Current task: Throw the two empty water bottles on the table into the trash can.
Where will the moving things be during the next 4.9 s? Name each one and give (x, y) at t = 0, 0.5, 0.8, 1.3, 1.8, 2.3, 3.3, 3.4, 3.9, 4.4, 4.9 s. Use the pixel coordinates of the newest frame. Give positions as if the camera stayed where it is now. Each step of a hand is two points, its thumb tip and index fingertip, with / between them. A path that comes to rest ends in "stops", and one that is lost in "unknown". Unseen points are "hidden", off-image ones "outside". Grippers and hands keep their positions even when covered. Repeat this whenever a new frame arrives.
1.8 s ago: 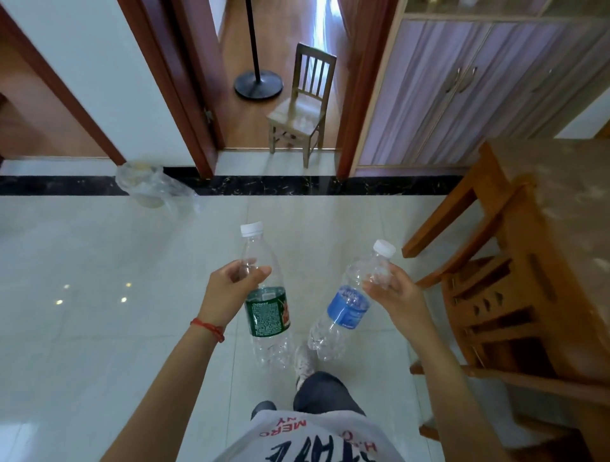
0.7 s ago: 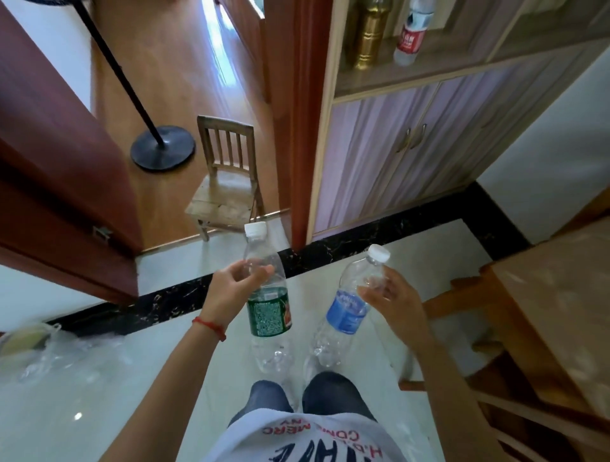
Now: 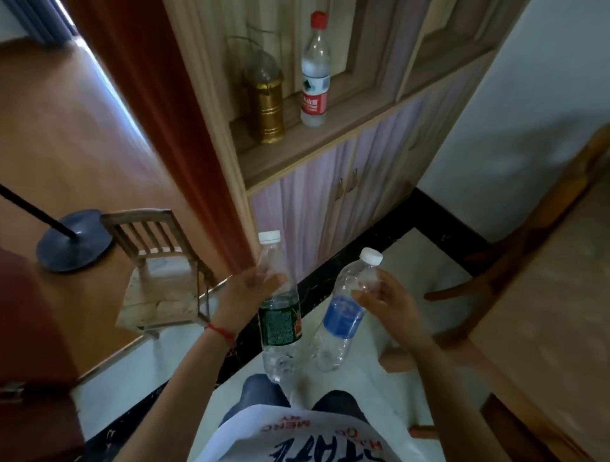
clear plastic bottle with green label: (279, 311) (336, 245) (358, 230) (417, 190) (465, 150) (514, 90) outside outside outside outside outside
clear plastic bottle with blue label: (345, 311) (394, 291) (411, 285) (471, 238) (516, 192) (543, 145) outside outside outside outside outside
left hand: (283, 273)/(279, 275) (363, 211)/(356, 208) (384, 200)/(383, 195) (444, 161)/(447, 155) (496, 116)/(498, 114) (558, 44)/(541, 65) outside outside outside outside outside
right hand: (354, 292)/(359, 273) (418, 264)/(428, 252) (440, 253)/(456, 244) (511, 201)/(523, 194) (563, 147)/(573, 140) (593, 91)/(601, 90) outside outside outside outside outside

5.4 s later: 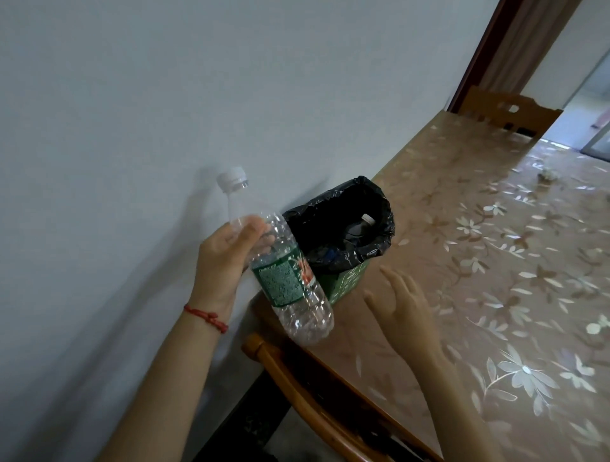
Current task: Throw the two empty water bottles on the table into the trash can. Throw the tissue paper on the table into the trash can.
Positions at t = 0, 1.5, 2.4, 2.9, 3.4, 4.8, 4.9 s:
clear plastic bottle with green label: (281, 269) (296, 236) (296, 236) hidden hidden hidden hidden
left hand: (267, 223)/(265, 219) (325, 330)/(306, 300) (408, 375)/(399, 343) outside outside unknown
right hand: (363, 292)/(379, 266) (378, 350)/(392, 322) (491, 451)/(521, 448) outside outside unknown

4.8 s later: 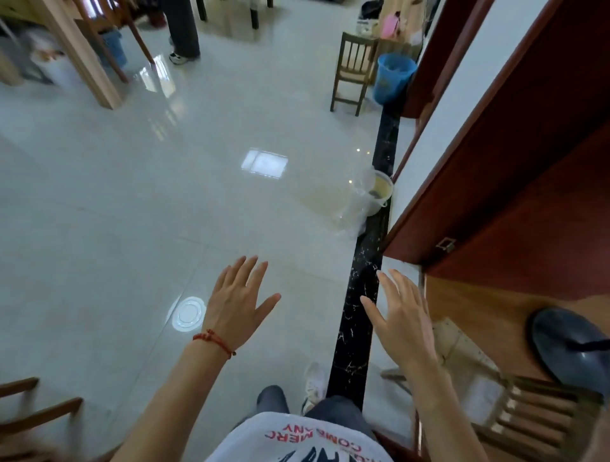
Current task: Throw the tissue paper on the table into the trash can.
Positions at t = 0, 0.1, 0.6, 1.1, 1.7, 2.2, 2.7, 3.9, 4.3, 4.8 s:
left hand: (279, 283)/(259, 274) (283, 260)/(263, 254) (258, 173)/(243, 182) (188, 136)/(179, 158) (93, 118)/(87, 147) (11, 103)/(7, 131) outside outside outside outside
right hand: (365, 299)/(381, 277) (368, 271)/(382, 251) (321, 178)/(331, 170) (245, 125)/(251, 120) (143, 92)/(140, 86) (61, 79)/(64, 80) outside outside outside outside

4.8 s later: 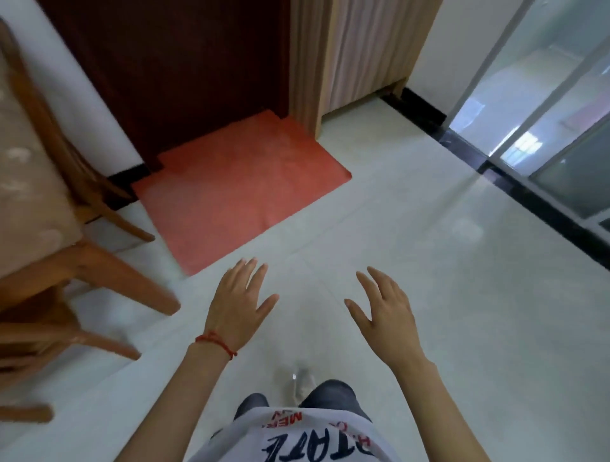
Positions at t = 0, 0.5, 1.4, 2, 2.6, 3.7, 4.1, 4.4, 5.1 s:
left hand: (275, 284)/(258, 276) (207, 253)/(189, 260) (129, 121)/(121, 136) (96, 88)/(89, 104) (2, 135)/(3, 168) outside outside outside outside
right hand: (349, 298)/(359, 280) (274, 239)/(279, 225) (187, 118)/(189, 108) (141, 74)/(144, 76) (36, 99)/(30, 106) outside outside outside outside

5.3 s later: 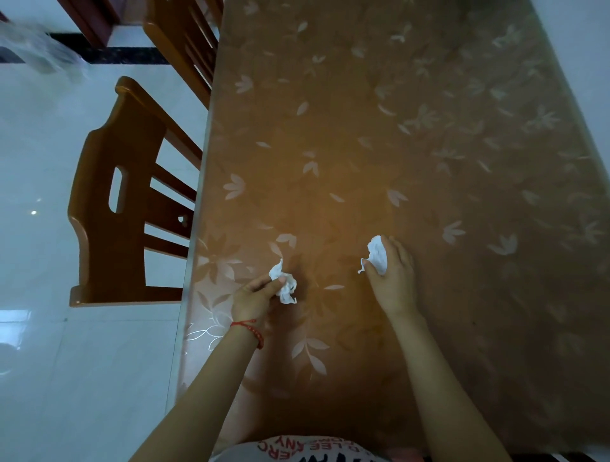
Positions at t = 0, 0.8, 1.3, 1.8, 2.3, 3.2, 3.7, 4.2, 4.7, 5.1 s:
larger crumpled white tissue: (283, 283) (258, 300) (150, 374) outside outside outside outside outside outside outside
smaller crumpled white tissue: (376, 255) (341, 278) (232, 338) (4, 456) outside outside outside (14, 52) outside outside
left hand: (286, 281)/(283, 279) (258, 299)/(257, 293) (145, 374)/(149, 368) outside outside outside outside outside outside outside
right hand: (361, 259)/(377, 244) (336, 273)/(336, 263) (216, 340)/(212, 327) outside outside outside outside outside outside outside

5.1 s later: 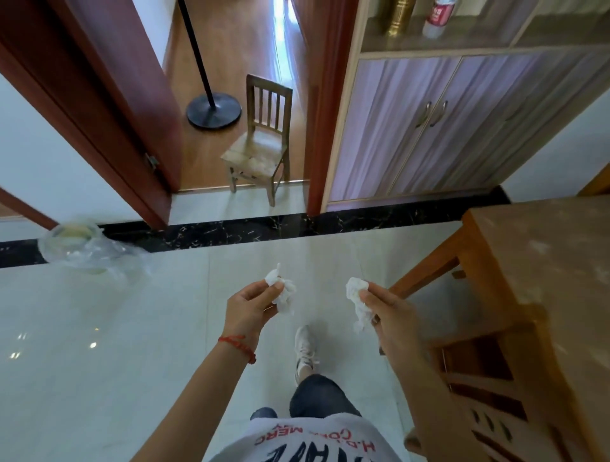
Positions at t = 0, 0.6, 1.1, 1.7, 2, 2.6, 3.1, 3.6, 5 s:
larger crumpled white tissue: (281, 289) (310, 153) (347, 100) (425, 110) (480, 103) (576, 76) outside outside outside
smaller crumpled white tissue: (359, 301) (364, 174) (386, 143) (447, 150) (504, 138) (586, 111) outside outside outside
left hand: (280, 284)/(283, 280) (311, 151)/(313, 150) (348, 97)/(352, 93) (428, 107)/(431, 107) (483, 101)/(486, 101) (578, 75)/(583, 74) outside outside outside
right hand: (362, 291)/(361, 283) (366, 161)/(362, 159) (389, 130)/(390, 127) (454, 140)/(458, 136) (514, 127)/(518, 122) (599, 103)/(604, 97) outside outside outside

